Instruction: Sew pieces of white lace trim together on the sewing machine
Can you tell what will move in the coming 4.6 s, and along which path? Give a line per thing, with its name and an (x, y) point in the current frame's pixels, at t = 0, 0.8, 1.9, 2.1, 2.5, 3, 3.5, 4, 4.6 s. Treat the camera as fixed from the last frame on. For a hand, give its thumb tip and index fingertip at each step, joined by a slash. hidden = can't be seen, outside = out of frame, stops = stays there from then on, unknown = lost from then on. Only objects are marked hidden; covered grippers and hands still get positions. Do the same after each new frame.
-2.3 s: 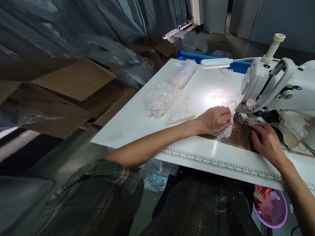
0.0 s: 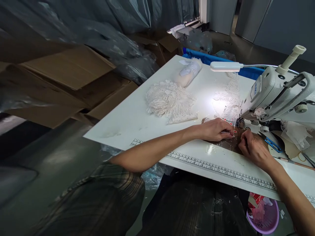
left hand: (231, 137)/(232, 138) (228, 128)/(227, 131) (233, 130)/(229, 132) (231, 126)/(228, 128) (236, 135)/(234, 129) (233, 134)/(232, 135) (234, 133)/(234, 135) (234, 134)/(233, 136) (235, 131)/(230, 131)
right hand: (239, 141)/(242, 142) (246, 135)/(243, 138) (229, 135)/(229, 139) (235, 135)/(233, 138) (239, 135)/(237, 135) (245, 135)/(244, 139) (233, 146)/(235, 143) (238, 134)/(237, 136) (249, 194)/(255, 205)

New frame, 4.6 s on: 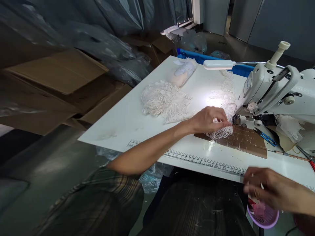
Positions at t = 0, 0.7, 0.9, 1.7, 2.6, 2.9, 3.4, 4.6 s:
left hand: (231, 127)/(226, 128) (227, 115)/(227, 115) (228, 111)/(229, 114) (229, 118)/(230, 113) (224, 128)/(226, 130) (224, 130)/(225, 133) (227, 131)/(226, 134) (226, 132)/(225, 135)
right hand: (245, 186)/(252, 197) (240, 152)/(234, 155) (240, 147)/(232, 145) (230, 235)/(231, 235) (233, 132)/(226, 124) (234, 136)/(225, 134) (237, 132)/(228, 126) (236, 136)/(226, 132)

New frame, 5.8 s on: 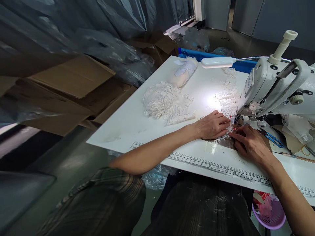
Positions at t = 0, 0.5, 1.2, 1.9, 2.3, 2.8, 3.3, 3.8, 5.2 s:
left hand: (227, 129)/(229, 127) (232, 124)/(232, 125) (230, 126)/(234, 126) (230, 126)/(234, 125) (231, 126)/(233, 127) (233, 121)/(233, 121) (229, 113)/(227, 114) (233, 125)/(233, 126) (231, 127)/(231, 128)
right hand: (236, 139)/(228, 134) (238, 137)/(230, 131) (237, 138)/(228, 132) (238, 136)/(229, 132) (237, 136)/(229, 132) (238, 133)/(231, 126) (250, 127)/(247, 127) (249, 129)/(247, 130) (244, 130)/(237, 122)

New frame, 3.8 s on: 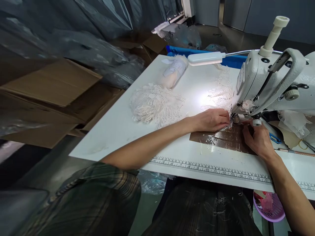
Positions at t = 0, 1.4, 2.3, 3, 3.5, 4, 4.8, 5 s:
white fringed lace trim strip: (222, 107) (223, 108) (223, 106) (223, 105) (223, 104) (222, 101) (218, 108) (216, 112)
left hand: (229, 124)/(229, 125) (227, 126)/(227, 127) (227, 126)/(225, 127) (225, 126)/(225, 126) (225, 127)/(227, 121) (226, 126)/(232, 113) (217, 110)/(224, 109) (217, 113)/(225, 111)
right hand: (245, 127)/(243, 128) (241, 128)/(233, 120) (237, 132)/(229, 125) (236, 132)/(231, 123) (248, 119)/(243, 127) (249, 120)/(248, 124) (248, 124)/(247, 122) (248, 124)/(246, 122)

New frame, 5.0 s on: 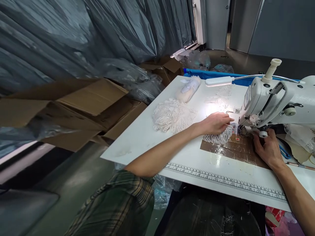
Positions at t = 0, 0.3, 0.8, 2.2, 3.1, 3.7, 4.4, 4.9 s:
blue thread snips: (284, 152) (284, 152) (284, 152) (284, 152) (284, 152) (281, 148) (277, 143) (278, 145)
left hand: (225, 124)/(233, 123) (231, 129)/(230, 129) (233, 125)/(227, 131) (232, 129)/(234, 123) (228, 123)/(226, 125) (230, 121)/(225, 122) (231, 123)/(226, 124) (234, 128)/(228, 129)
right hand: (255, 136)/(253, 133) (254, 135)/(252, 133) (253, 135)/(251, 132) (254, 136)/(251, 133) (256, 138)/(252, 135) (264, 132)/(261, 130) (271, 143)/(274, 141) (276, 140)/(278, 145)

